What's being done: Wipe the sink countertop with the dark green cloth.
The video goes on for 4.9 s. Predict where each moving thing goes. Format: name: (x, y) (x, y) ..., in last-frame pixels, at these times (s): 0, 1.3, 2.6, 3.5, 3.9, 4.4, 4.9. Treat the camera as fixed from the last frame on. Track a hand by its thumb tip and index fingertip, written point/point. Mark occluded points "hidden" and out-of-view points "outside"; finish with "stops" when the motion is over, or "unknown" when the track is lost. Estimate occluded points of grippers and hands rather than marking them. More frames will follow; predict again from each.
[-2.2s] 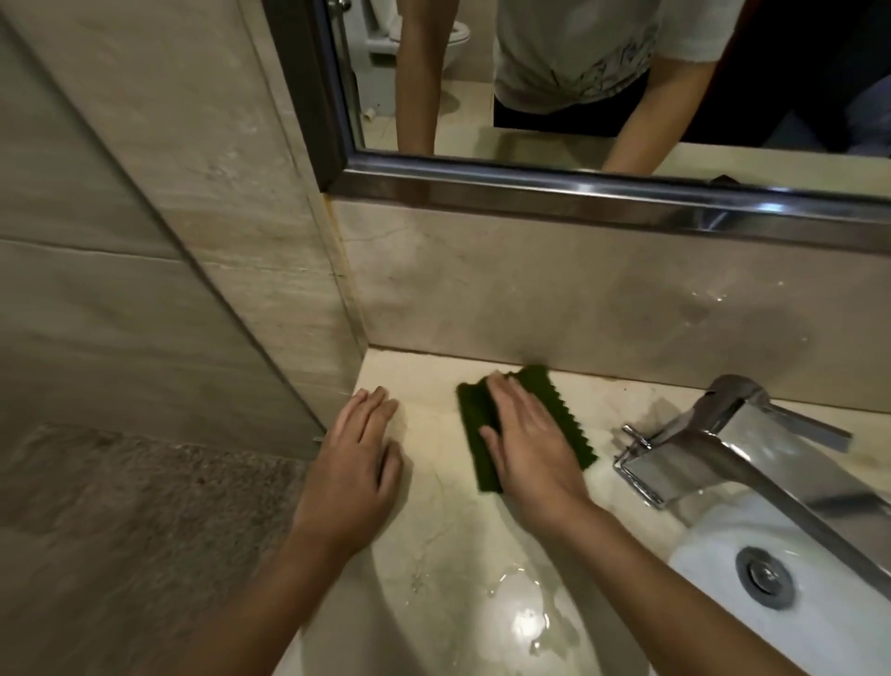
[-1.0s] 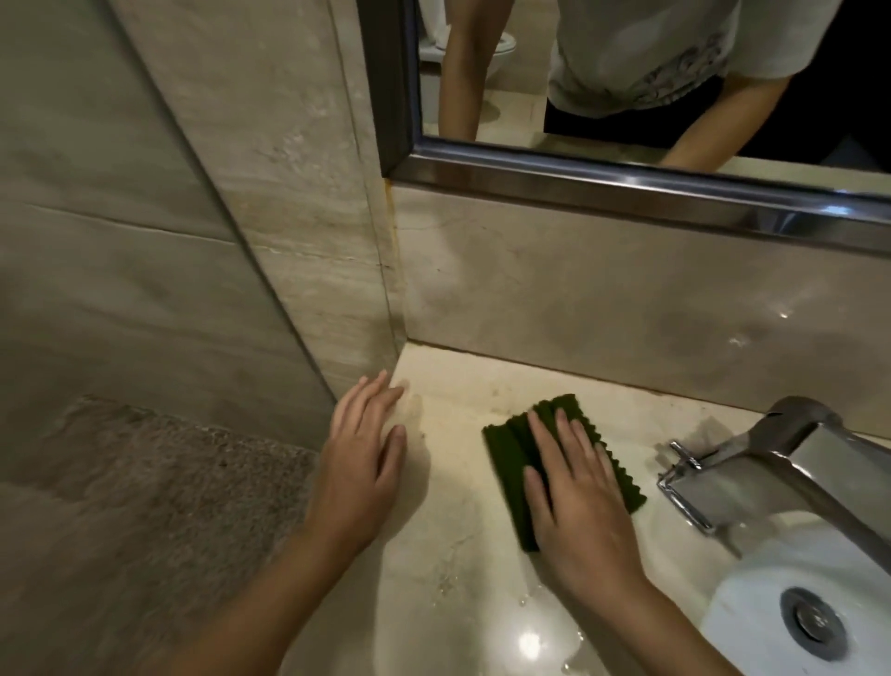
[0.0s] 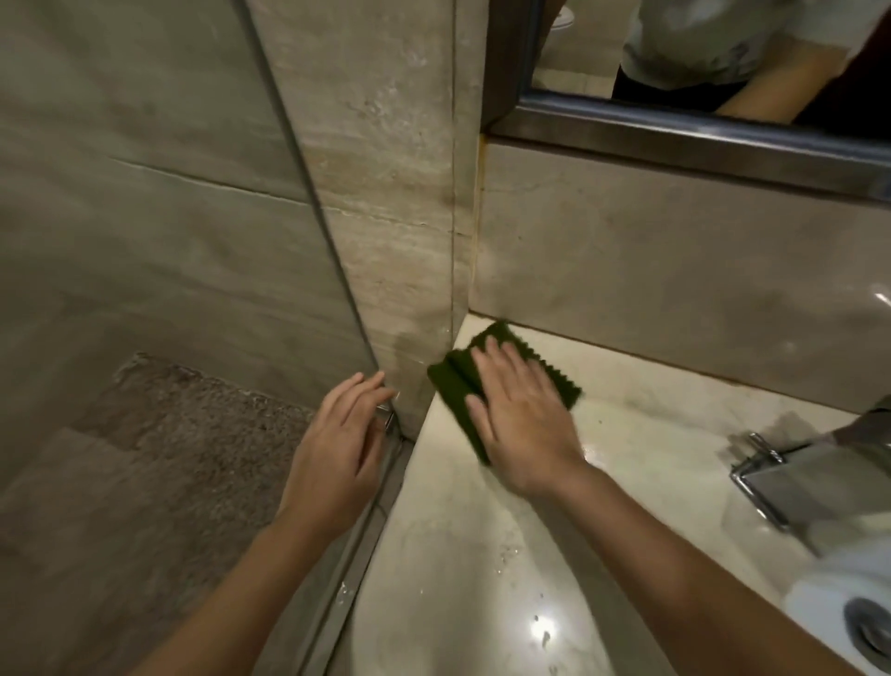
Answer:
dark green cloth with zigzag edge: (501, 389) (609, 509) (626, 638) outside outside (544, 639) (514, 538)
left hand: (384, 418)/(393, 390) (482, 433)/(497, 397) (464, 557)/(462, 481) (465, 549)/(465, 481) (451, 546)/(446, 477) (324, 535)/(334, 479) (318, 573)/(331, 515)
right hand: (467, 386)/(474, 340) (576, 513)/(578, 451) (586, 656)/(576, 563) outside/(625, 601) outside/(568, 615) (505, 667)/(496, 571) (465, 547)/(473, 470)

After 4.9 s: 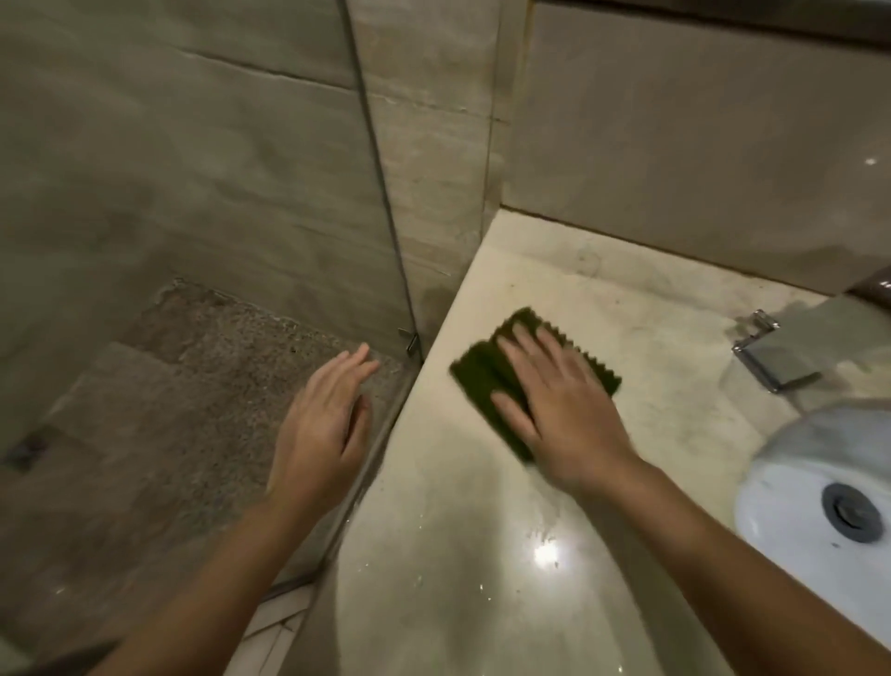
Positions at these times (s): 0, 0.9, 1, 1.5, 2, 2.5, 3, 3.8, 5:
dark green cloth with zigzag edge: (533, 382) (706, 381) (670, 409) (657, 480) (702, 476) (672, 443) (606, 435) (652, 430) (525, 521)
left hand: (367, 395)/(375, 361) (520, 371)/(526, 342) (520, 371)/(529, 339) (522, 372)/(531, 338) (518, 371)/(528, 340) (475, 459)/(476, 409) (459, 460)/(467, 415) (456, 458)/(468, 415) (316, 501)/(341, 457)
right hand: (491, 384)/(500, 329) (675, 371)/(664, 330) (641, 402)/(628, 360) (631, 485)/(606, 431) (686, 478)/(658, 425) (644, 442)/(622, 392) (574, 448)/(563, 392) (613, 435)/(610, 379) (488, 528)/(483, 459)

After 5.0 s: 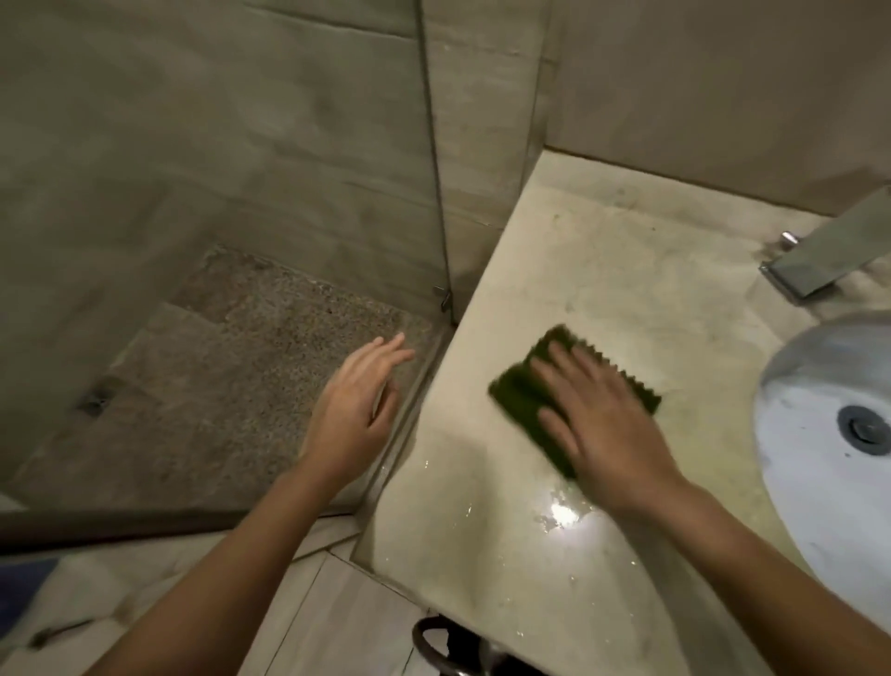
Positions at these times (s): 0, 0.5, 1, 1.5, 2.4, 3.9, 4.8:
dark green cloth with zigzag edge: (572, 399) (521, 359) (559, 353) (650, 450) (642, 506) (591, 570) (712, 554)
left hand: (398, 380)/(413, 352) (379, 387)/(393, 356) (420, 378)/(430, 345) (524, 354)/(535, 324) (523, 357)/(533, 324) (363, 504)/(371, 456) (546, 435)/(545, 391)
right hand: (541, 401)/(535, 354) (483, 366)/(490, 319) (525, 356)/(531, 310) (613, 454)/(609, 400) (603, 526)/(592, 461) (557, 603)/(536, 529) (683, 590)/(646, 512)

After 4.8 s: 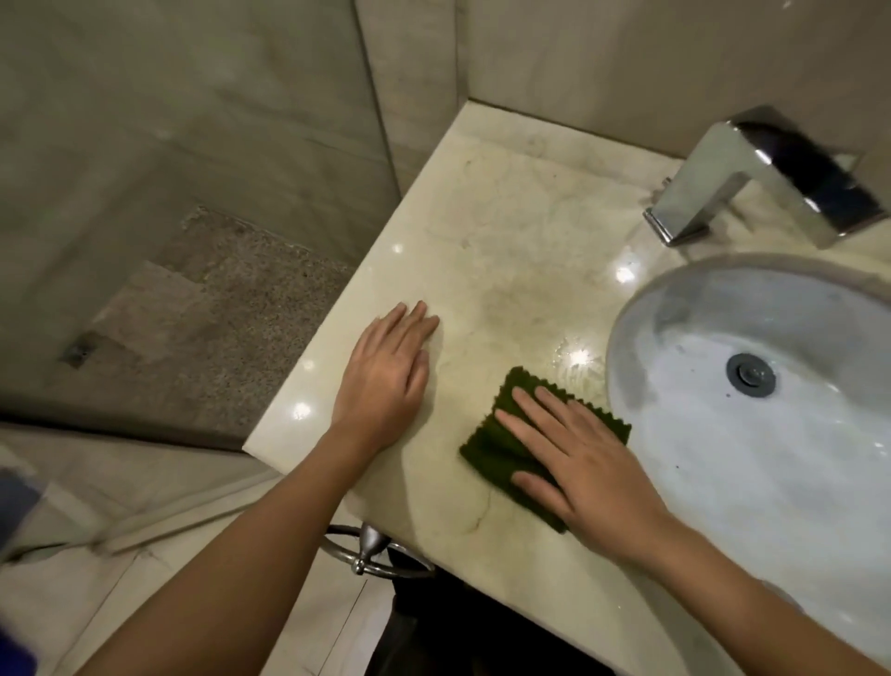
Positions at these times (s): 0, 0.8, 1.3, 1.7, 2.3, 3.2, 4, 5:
dark green cloth with zigzag edge: (543, 445) (511, 418) (495, 463) (450, 498) (570, 476) (619, 528) outside outside
left hand: (423, 349)/(432, 315) (423, 349)/(433, 315) (402, 353)/(419, 324) (369, 364)/(386, 328) (430, 369)/(446, 338) (520, 372)/(536, 341) (590, 487)/(601, 436) (755, 586)/(764, 537)
right hand: (513, 472)/(497, 412) (477, 439)/(471, 383) (461, 494)/(454, 433) (420, 532)/(409, 467) (533, 495)/(527, 431) (576, 532)/(592, 470) outside/(743, 608) outside

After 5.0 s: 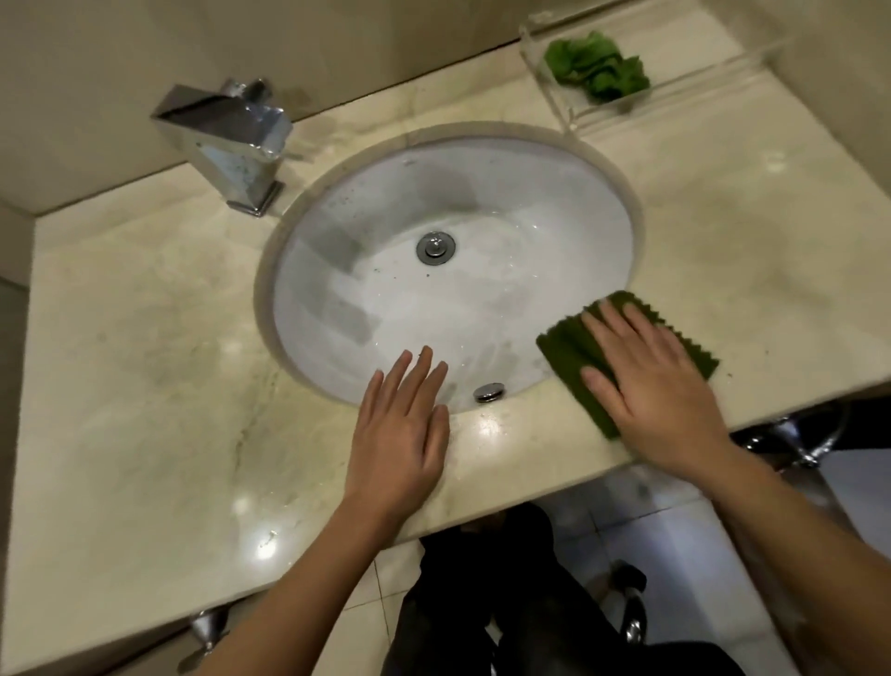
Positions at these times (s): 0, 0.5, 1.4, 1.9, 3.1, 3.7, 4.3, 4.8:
dark green cloth with zigzag edge: (624, 361) (673, 317) (809, 249) (810, 258) (858, 324) (872, 240) (839, 210) (874, 223)
left hand: (437, 405)/(439, 365) (540, 353)/(542, 313) (641, 253)/(646, 215) (714, 212)/(687, 155) (718, 228)/(678, 160) (709, 206)/(688, 142) (712, 165)/(684, 112) (704, 171)/(679, 112)
right hand: (585, 362)/(592, 317) (630, 319)/(648, 270) (768, 233)/(802, 195) (768, 254)/(802, 202) (820, 313)/(836, 275) (840, 236)/(884, 196) (804, 211)/(832, 182) (836, 231)/(861, 190)

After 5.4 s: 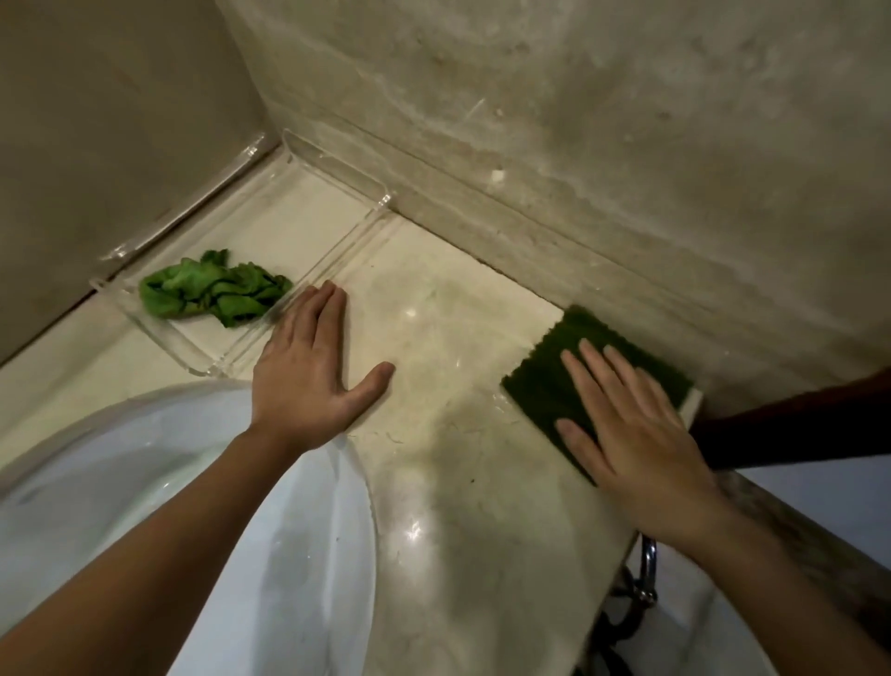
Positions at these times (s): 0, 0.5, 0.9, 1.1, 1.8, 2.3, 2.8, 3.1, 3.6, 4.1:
dark green cloth with zigzag edge: (593, 392) (607, 414) (424, 284) (494, 323) (364, 300) (388, 324) (443, 379) (482, 308) (458, 315) (495, 342)
left hand: (388, 357)/(335, 288) (389, 358)/(336, 289) (388, 358)/(336, 288) (386, 360)/(335, 294) (223, 471)/(217, 440) (264, 474)/(260, 441) (322, 385)/(319, 350) (348, 335)/(342, 298) (358, 331)/(357, 301) (353, 336)/(356, 303)
right hand: (566, 414)/(569, 345) (580, 434)/(574, 373) (398, 302)/(400, 252) (465, 347)/(470, 293) (330, 331)/(341, 269) (361, 360)/(364, 292) (422, 419)/(409, 352) (453, 333)/(455, 272) (430, 339)/(434, 284) (458, 363)/(469, 302)

